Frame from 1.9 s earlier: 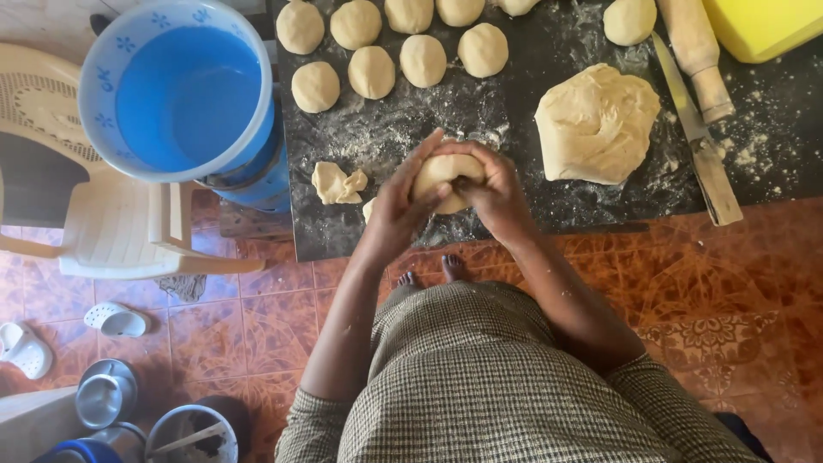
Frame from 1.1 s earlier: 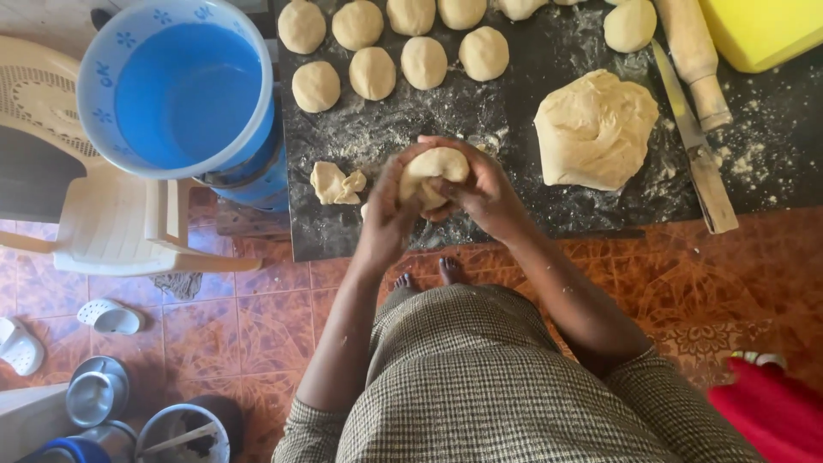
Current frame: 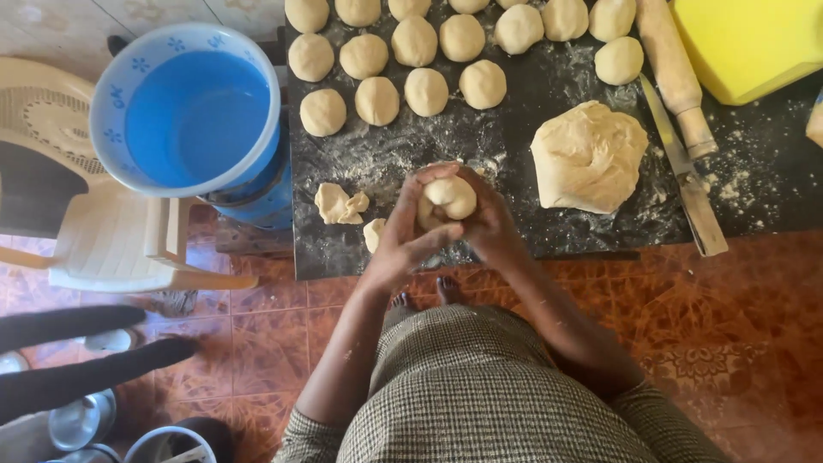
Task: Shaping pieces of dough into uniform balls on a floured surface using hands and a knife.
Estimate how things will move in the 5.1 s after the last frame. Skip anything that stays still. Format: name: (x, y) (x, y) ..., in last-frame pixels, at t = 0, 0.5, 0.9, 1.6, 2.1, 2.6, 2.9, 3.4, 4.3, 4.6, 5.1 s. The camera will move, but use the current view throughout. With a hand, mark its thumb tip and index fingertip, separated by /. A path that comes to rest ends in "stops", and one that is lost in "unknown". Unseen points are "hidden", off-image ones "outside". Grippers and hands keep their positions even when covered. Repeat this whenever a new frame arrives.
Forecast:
round dough ball: (447, 199) (441, 198) (449, 205) (467, 182) (455, 208) (426, 201) (427, 198) (418, 202) (423, 197) stops
knife with wooden handle: (682, 168) (682, 168) (682, 168) (682, 168) (682, 168) (682, 168) (689, 156) (496, 248) (408, 211) (426, 244) (444, 270)
left hand: (450, 227)/(448, 178) (447, 224)/(464, 200) (445, 214)/(458, 181) (450, 210)/(464, 191) (442, 224)/(436, 196) (413, 222)/(404, 203) (404, 215)/(406, 198) (397, 219)/(391, 204) (394, 215)/(390, 208) (394, 213)/(389, 208) (389, 208)/(386, 200)
right hand: (435, 219)/(435, 171) (446, 201)/(446, 156) (449, 228)/(448, 169) (478, 188)/(467, 159) (490, 209)/(480, 163) (724, 222)/(745, 206) (695, 220)/(713, 199) (539, 330)/(534, 301) (438, 279)/(431, 238) (457, 309)/(449, 266) (472, 327)/(461, 281)

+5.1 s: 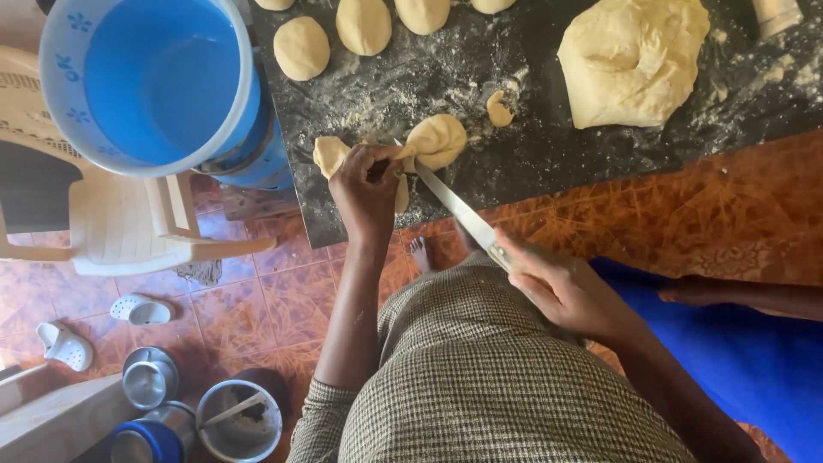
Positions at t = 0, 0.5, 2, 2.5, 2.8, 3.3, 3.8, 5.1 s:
round dough ball: (436, 140) (410, 151) (442, 131) (510, 139) (479, 142) (425, 175) (430, 172) (385, 185)
knife with wooden handle: (478, 231) (463, 177) hidden outside stops
small dough scrap: (400, 153) (379, 153) stops
left hand: (401, 161)/(396, 152) (315, 147)/(333, 142) (441, 136)/(433, 99) (514, 165)/(478, 101) (476, 158)/(449, 116) (439, 168)/(419, 118) (433, 167)/(432, 138) (336, 139)/(373, 102)
right hand: (511, 281)/(493, 233) (526, 240)/(516, 182) unknown

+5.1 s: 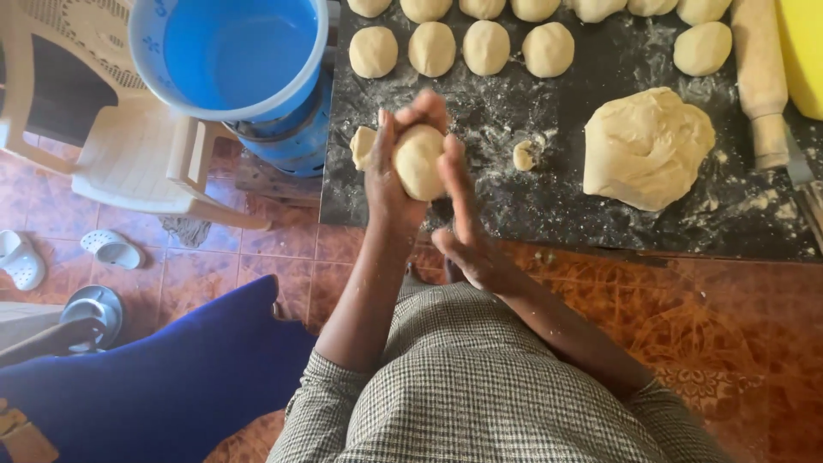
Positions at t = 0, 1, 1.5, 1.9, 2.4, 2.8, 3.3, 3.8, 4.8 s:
round dough ball: (420, 162) (489, 163) (631, 50) (636, 54) stops
knife with wooden handle: (802, 177) (802, 177) (802, 177) (819, 181) outside (714, 178) (682, 194) (627, 138) (644, 147)
left hand: (386, 120)/(428, 101) (428, 139)/(481, 110) (334, 185)/(341, 149) (360, 166)/(354, 148) (557, 155)/(571, 133) (593, 194)/(601, 184) (593, 206)/(613, 177) (577, 201)/(592, 174) (573, 192)/(568, 187)
right hand: (450, 230)/(449, 157) (451, 191)/(475, 135) (655, 51)/(669, 60) unknown

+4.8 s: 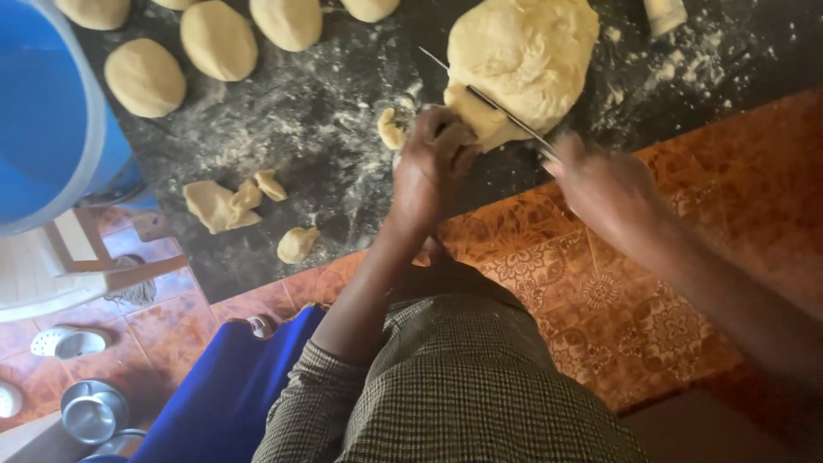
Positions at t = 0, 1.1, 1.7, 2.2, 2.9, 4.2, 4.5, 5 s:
knife with wooden handle: (517, 122) (585, 185) (819, 153) (709, 62) hidden (702, 23) stops
portion of dough: (478, 118) (483, 125) (430, 224) (187, 278) (234, 265) (350, 96) (276, 141) (271, 198)
small dough scrap: (270, 185) (270, 185) (270, 185) (270, 185) (305, 140) (373, 78) hidden hidden
left hand: (477, 144)/(468, 142) (499, 153)/(456, 118) (428, 232)/(322, 176) (135, 302)/(162, 257) (240, 288)/(219, 257) (195, 258)/(193, 240) (313, 199)/(256, 135) (332, 234)/(273, 158)
right hand: (564, 172)/(578, 169) (631, 238)/(646, 239) (805, 193)/(796, 196) (689, 61)/(680, 45) (320, 138)/(311, 136) (375, 102)/(349, 84) (315, 142)/(317, 105) (275, 190)/(231, 164)

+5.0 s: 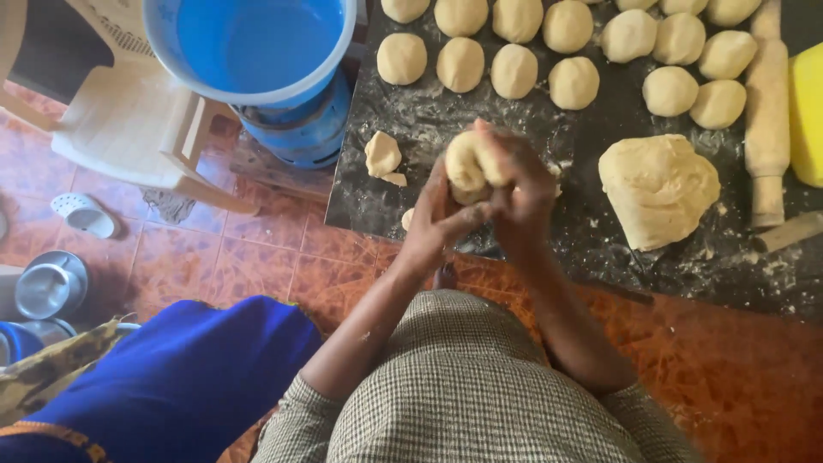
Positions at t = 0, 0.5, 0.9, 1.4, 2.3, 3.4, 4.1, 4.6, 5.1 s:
portion of dough: (473, 165) (477, 180) (503, 180) (503, 192) (502, 192) (482, 203) (489, 185) (480, 191) (475, 178)
left hand: (496, 212)/(477, 145) (490, 198)/(489, 150) (506, 223)/(512, 169) (524, 241)/(510, 176) (527, 230)/(507, 147) (493, 207)/(489, 170) (483, 221)/(497, 153) (473, 197)/(486, 159) (475, 203)/(484, 161)
right hand: (493, 157)/(478, 127) (483, 180)/(472, 158) (502, 166)/(511, 117) (510, 247)/(499, 165) (504, 190)/(510, 156) (480, 238)/(493, 167) (483, 185)/(494, 134) (474, 199)/(483, 159) (490, 180)/(500, 129)

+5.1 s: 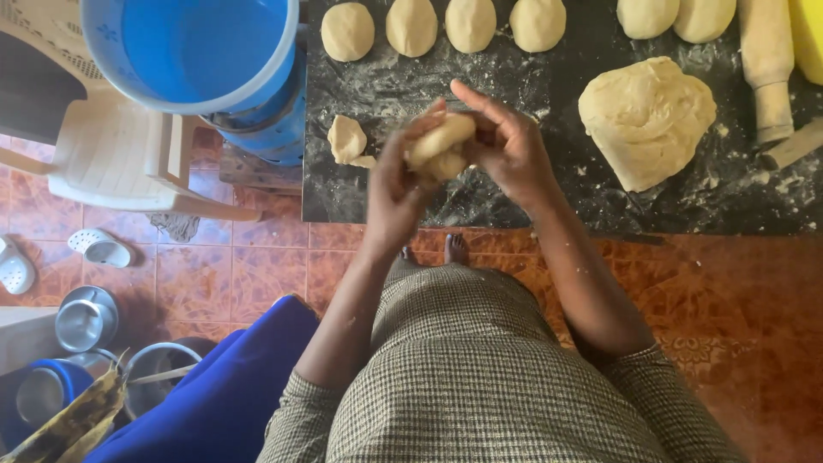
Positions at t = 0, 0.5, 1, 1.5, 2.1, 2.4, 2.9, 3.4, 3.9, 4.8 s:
portion of dough: (440, 145) (457, 148) (437, 160) (506, 101) (476, 123) (448, 136) (462, 150) (443, 134) (508, 149) outside
left hand: (442, 172)/(442, 126) (471, 202)/(459, 115) (450, 192)/(441, 130) (383, 171)/(355, 109) (386, 172)/(381, 130) (458, 152)/(458, 103) (453, 159)/(456, 121) (456, 155)/(442, 98) (468, 113)/(508, 76) (538, 150)/(570, 116)
right hand: (458, 145)/(458, 88) (468, 149)/(464, 87) (460, 160)/(452, 109) (515, 116)/(500, 74) (482, 127)/(482, 98) (479, 160)/(466, 97) (483, 191)/(470, 116) (525, 145)/(539, 71) (539, 135)/(529, 83) (739, 34)/(752, 22)

